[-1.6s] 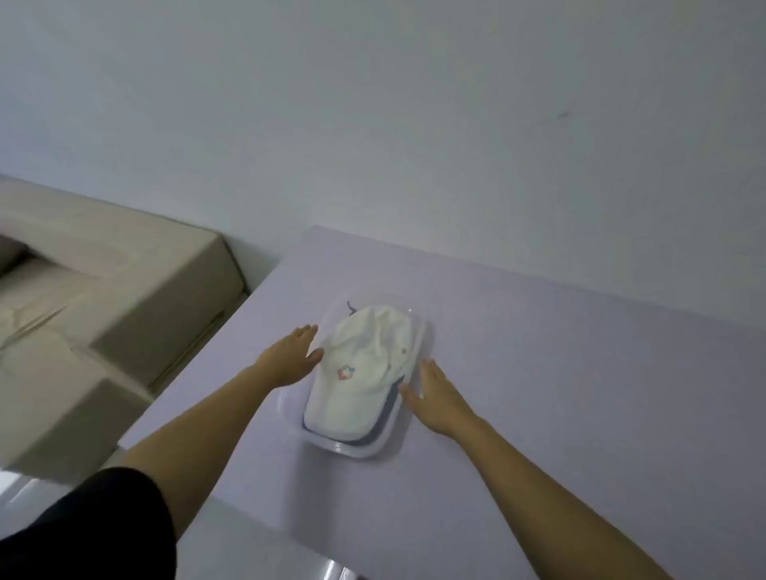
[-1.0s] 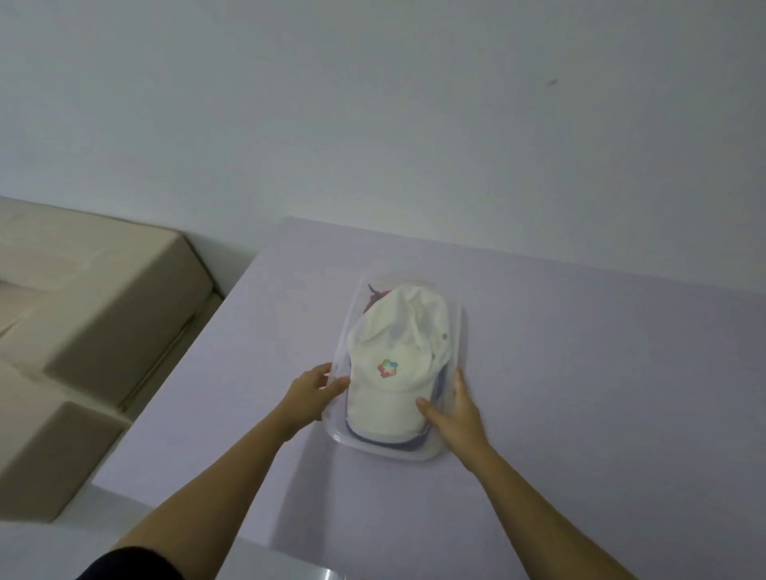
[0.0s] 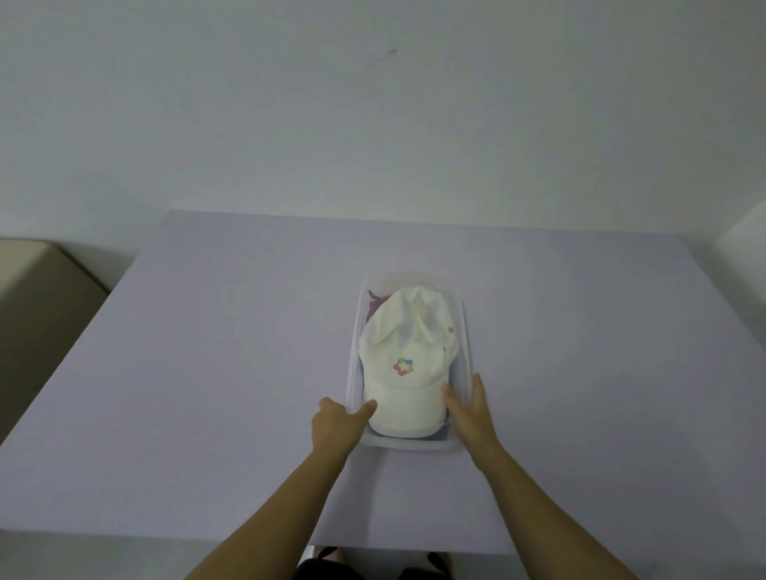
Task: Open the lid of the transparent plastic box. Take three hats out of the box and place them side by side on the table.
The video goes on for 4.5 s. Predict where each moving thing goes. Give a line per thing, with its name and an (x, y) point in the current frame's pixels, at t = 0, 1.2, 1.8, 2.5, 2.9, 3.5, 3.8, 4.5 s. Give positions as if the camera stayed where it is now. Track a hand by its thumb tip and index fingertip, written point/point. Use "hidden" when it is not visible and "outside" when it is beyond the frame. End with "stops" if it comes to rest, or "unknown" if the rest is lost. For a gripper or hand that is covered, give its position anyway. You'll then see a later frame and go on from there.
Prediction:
transparent plastic lid: (409, 361) (302, 325) (303, 361) stops
white cap with colorful logo: (408, 360) (406, 359) (406, 359) (406, 359) (406, 359) (403, 328) (512, 266) (529, 303)
left hand: (373, 400)/(344, 412) (244, 364)/(239, 347) (260, 398)/(242, 387) (311, 389)/(292, 369) (352, 376)/(360, 386) (352, 373)/(361, 385) (353, 373)/(351, 372) (355, 374)/(350, 371)
right hand: (440, 384)/(472, 369) (457, 397)/(470, 371) (458, 398)/(469, 369) (434, 395)/(455, 401) (417, 393)/(446, 410) (450, 333)/(439, 330) (539, 302)/(534, 290) (509, 318)/(513, 317)

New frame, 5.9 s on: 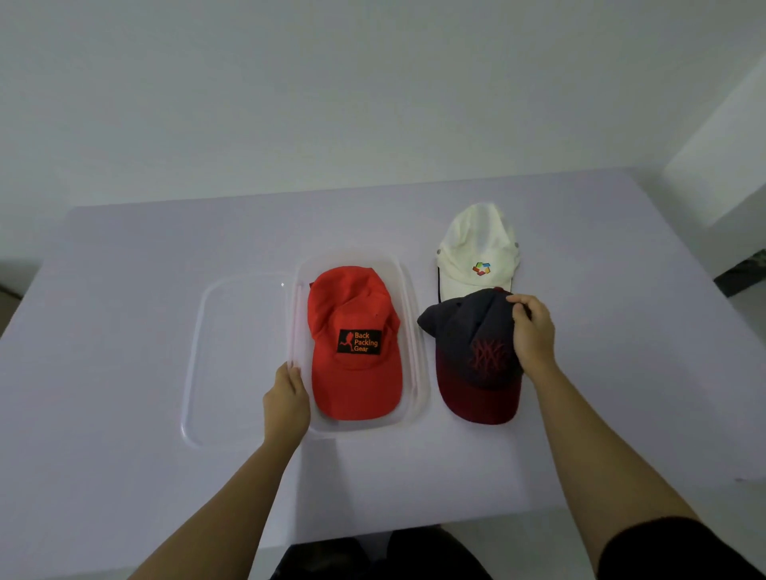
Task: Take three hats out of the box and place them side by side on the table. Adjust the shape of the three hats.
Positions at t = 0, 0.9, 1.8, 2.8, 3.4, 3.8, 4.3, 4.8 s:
dark gray cap with maroon brim: (476, 353) (482, 342) (482, 342) (482, 342) (511, 375) (510, 375) (519, 387) (514, 388)
red cap with black patch: (356, 343) (348, 338) (614, 250) (581, 296) stops
left hand: (292, 366)/(295, 364) (296, 361)/(276, 352) (608, 259)/(552, 234) (509, 317)/(480, 292) (495, 340)/(493, 352) (472, 320)/(477, 339) (479, 323)/(489, 348) (460, 326)/(467, 349)
right hand: (520, 307)/(509, 301) (365, 319)/(376, 300) (666, 237)/(687, 212) (583, 342)/(574, 321) (530, 366)/(530, 342) (530, 336)/(525, 334) (540, 327)/(523, 345) (532, 326)/(546, 353)

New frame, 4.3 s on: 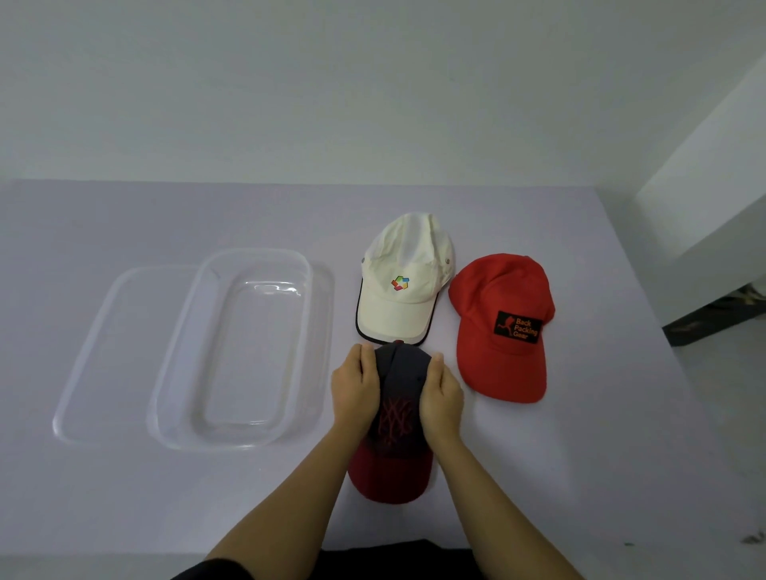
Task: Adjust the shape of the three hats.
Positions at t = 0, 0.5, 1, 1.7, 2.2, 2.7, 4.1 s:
dark gray cap with maroon brim: (395, 420) (391, 420) (390, 418) (389, 407) (385, 393) (378, 391) (386, 383)
left hand: (365, 346)/(369, 374) (353, 345)/(352, 371) (346, 361)/(336, 334) (360, 462)/(363, 411) (373, 463)/(356, 406) (382, 431)/(348, 386) (365, 418)/(350, 374)
right hand: (435, 357)/(413, 374) (430, 353)/(434, 385) (450, 376)/(455, 358) (418, 465)/(441, 425) (419, 454)/(434, 422) (383, 442)/(412, 396) (410, 422)/(429, 382)

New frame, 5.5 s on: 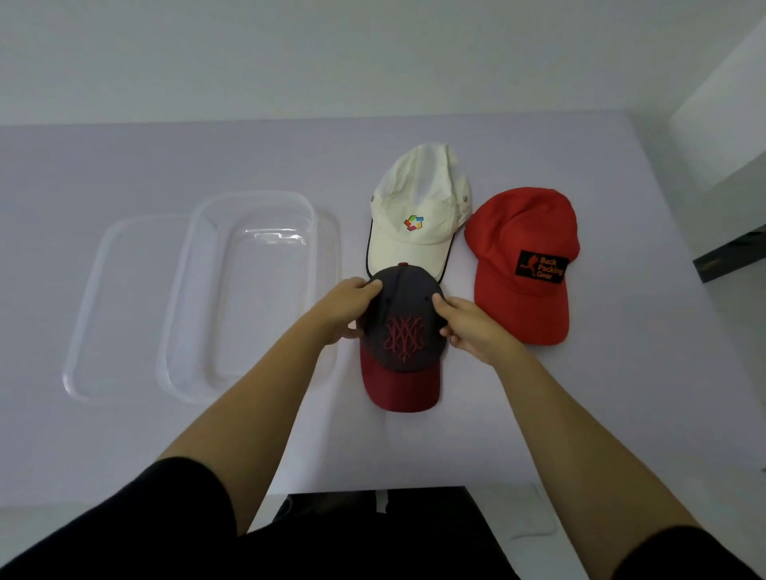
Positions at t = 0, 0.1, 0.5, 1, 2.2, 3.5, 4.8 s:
dark gray cap with maroon brim: (402, 337) (400, 342) (403, 343) (402, 342) (437, 322) stops
red cap with black patch: (524, 263) (524, 263) (524, 263) (524, 263) (530, 288) (534, 330) (529, 336)
left hand: (378, 286)/(381, 297) (382, 291)/(386, 298) (391, 281)/(395, 301) (377, 273)/(370, 298) (537, 257)/(511, 251) (522, 251)/(515, 280) (483, 296)/(483, 265)
right hand: (431, 297)/(424, 305) (431, 300)/(426, 307) (431, 302)/(423, 309) (426, 298)/(429, 314) (548, 289)/(552, 256) (574, 265)/(575, 304) (586, 330)/(587, 306)

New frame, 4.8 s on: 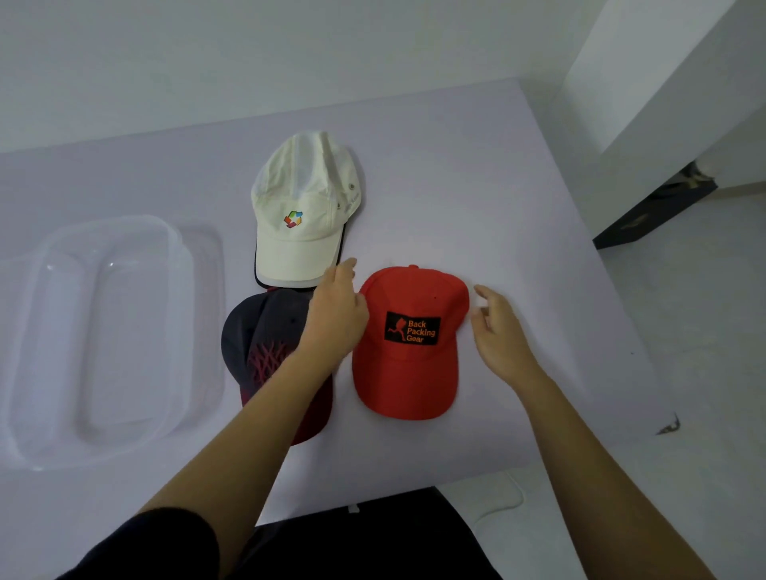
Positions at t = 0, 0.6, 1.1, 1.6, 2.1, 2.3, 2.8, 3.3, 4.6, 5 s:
red cap with black patch: (409, 340) (410, 330) (412, 324) (410, 327) (412, 335) (410, 335) (411, 332) (413, 336) (357, 325) (357, 325)
left hand: (356, 305)/(356, 270) (396, 407)/(372, 356) (407, 387)/(377, 331) (412, 390)/(369, 338) (386, 410)/(371, 347) (389, 411)/(375, 346) (389, 414)/(376, 342) (378, 282)/(386, 291) (272, 188)/(266, 164) (257, 160)/(252, 182)
right hand: (475, 321)/(477, 295) (437, 389)/(453, 347) (425, 374)/(437, 333) (429, 380)/(448, 334) (422, 391)/(441, 345) (423, 391)/(440, 335) (446, 400)/(453, 336) (453, 288)/(440, 289) (319, 202)/(340, 183) (311, 190)/(321, 199)

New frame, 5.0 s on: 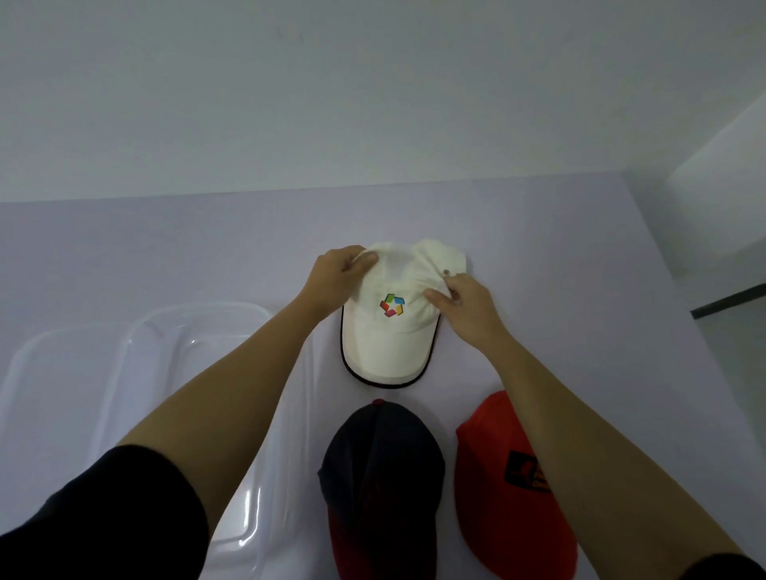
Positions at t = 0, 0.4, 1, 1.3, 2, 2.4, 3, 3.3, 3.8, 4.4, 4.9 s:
white cap with colorful logo: (395, 309) (403, 286) (388, 306) (406, 292) (384, 294) (368, 314) (384, 311) (382, 308) (388, 268) (373, 247) (373, 261)
left hand: (374, 254)/(365, 275) (393, 224)/(382, 230) (376, 228)/(367, 228) (372, 241)/(363, 235) (381, 239)/(365, 249) (373, 244)/(355, 250) (377, 218)/(368, 252) (366, 205)/(347, 253) (323, 221)/(356, 241) (324, 247)/(362, 253) (300, 255)/(335, 258)
right hand: (426, 290)/(433, 297) (448, 236)/(436, 254) (427, 245)/(424, 242) (439, 227)/(443, 206) (408, 243)/(426, 219) (414, 238)/(431, 275) (441, 216)/(429, 239) (437, 241)/(386, 257) (459, 244)/(428, 243) (416, 246)/(377, 255) (422, 244)/(385, 242)

